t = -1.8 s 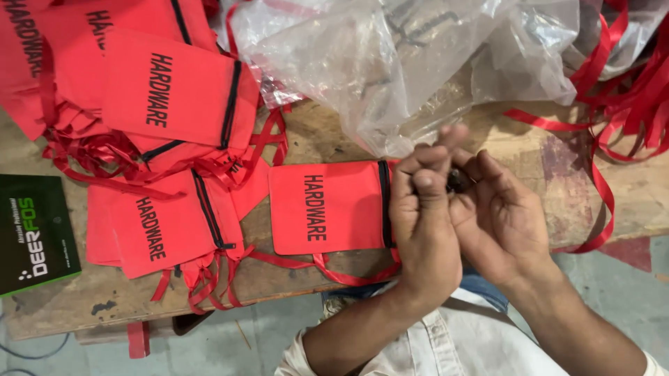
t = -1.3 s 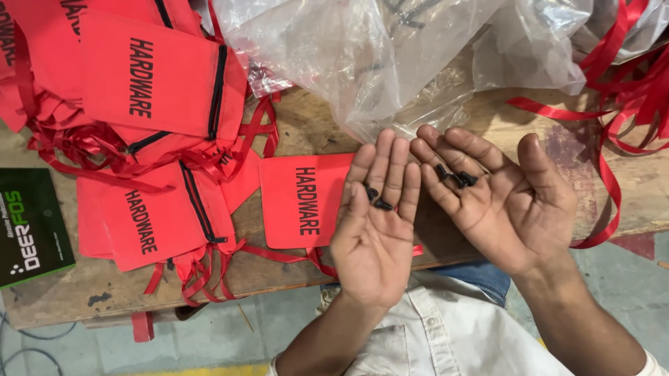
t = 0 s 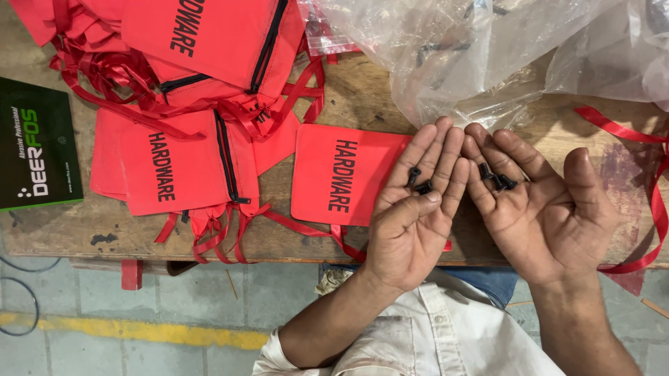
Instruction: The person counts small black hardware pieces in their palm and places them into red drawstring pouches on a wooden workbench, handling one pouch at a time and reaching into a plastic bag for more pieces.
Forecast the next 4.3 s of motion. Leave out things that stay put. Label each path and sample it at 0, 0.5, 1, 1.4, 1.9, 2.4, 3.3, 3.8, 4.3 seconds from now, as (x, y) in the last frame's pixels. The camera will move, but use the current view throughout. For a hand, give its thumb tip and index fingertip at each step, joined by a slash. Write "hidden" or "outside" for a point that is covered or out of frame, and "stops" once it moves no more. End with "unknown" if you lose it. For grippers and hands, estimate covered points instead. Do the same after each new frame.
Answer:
red HARDWARE pouch: (350, 175) (350, 175) (350, 175) (350, 175) (367, 178) (371, 185) (382, 169) stops
handful of small black screws: (460, 181) (454, 183) (457, 183) (467, 191) (480, 201) (422, 203) hidden hidden hidden
left hand: (437, 200)/(431, 126) (436, 214)/(428, 126) (440, 217)/(435, 127) (495, 214)/(494, 147) (406, 185)/(393, 189) (393, 207)/(387, 210) (403, 219)/(411, 185) (433, 248)/(400, 173) (438, 251)/(390, 163)
right hand: (586, 149)/(502, 140) (506, 193)/(493, 137) (510, 172)/(497, 142) (517, 170)/(470, 154) (538, 151)/(459, 166) (471, 138)/(383, 177) (435, 248)/(425, 225) (424, 258)/(423, 226) (463, 202)/(453, 184)

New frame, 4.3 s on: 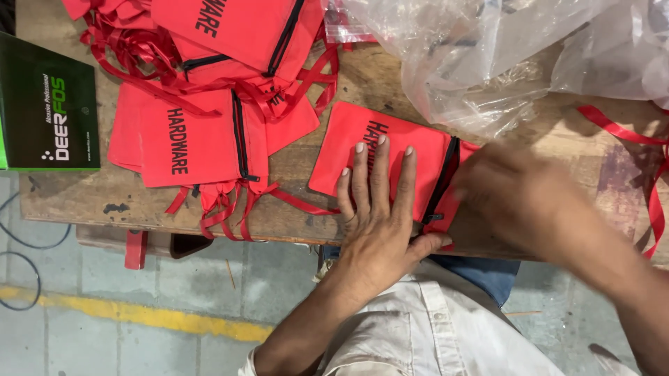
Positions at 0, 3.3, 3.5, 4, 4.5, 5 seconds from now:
red HARDWARE pouch: (235, 28) (262, 140) (406, 145) (421, 152) (413, 155) (420, 156)
large clear plastic bag: (476, 50) (476, 50) (476, 50) outside outside outside
left hand: (447, 243)/(404, 152) (339, 197)/(319, 205) (466, 198)/(457, 190) (459, 190)/(459, 175) (453, 186)/(446, 165) (450, 187)/(439, 177)
right hand: (475, 194)/(466, 176) outside (634, 93)/(605, 51) outside (568, 27)/(574, 17) (508, 197)/(504, 172)

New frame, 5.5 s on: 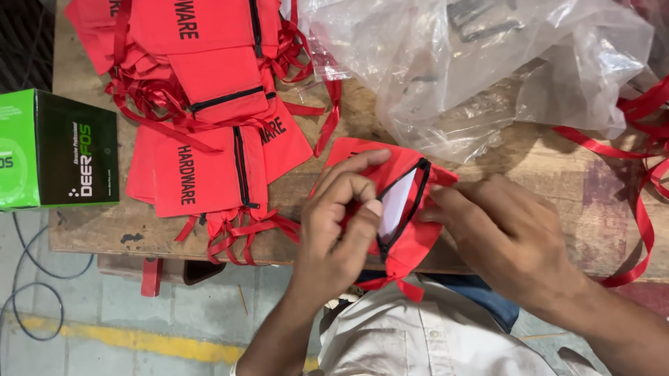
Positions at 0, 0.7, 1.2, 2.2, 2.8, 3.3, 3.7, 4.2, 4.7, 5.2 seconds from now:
red HARDWARE pouch: (385, 204) (456, 180) (447, 172) (439, 184) (438, 187) (461, 174) stops
handful of small black screws: hidden hidden hidden outside outside outside (626, 136) (530, 179) (503, 192) (476, 185)
red satin ribbon: hidden hidden outside outside outside outside outside (665, 171) stops
left hand: (374, 207)/(368, 209) (471, 206)/(460, 195) (468, 203)/(457, 193) (469, 206)/(459, 195) (468, 206)/(455, 196) (601, 112)/(659, 105) (601, 104)/(641, 110) (502, 134)/(530, 161) (439, 154)/(469, 170) (426, 150)/(453, 147)
right hand: (445, 218)/(441, 188) outside outside outside outside outside outside outside (561, 176)/(513, 165) (574, 167)/(490, 162)

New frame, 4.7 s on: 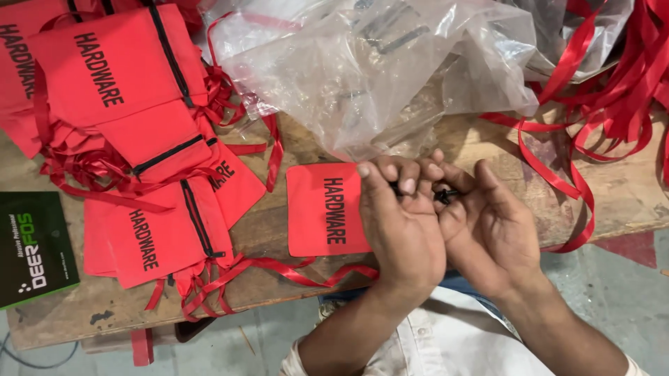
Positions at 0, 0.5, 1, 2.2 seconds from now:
handful of small black screws: (434, 193) (407, 191) (432, 188) (418, 186)
left hand: (361, 172)/(394, 181) (351, 169)/(376, 161) (375, 177)/(417, 186) (368, 189)/(393, 154)
right hand: (488, 166)/(444, 164) (492, 158)/(421, 165) (482, 163)/(418, 165) (498, 157)/(423, 161)

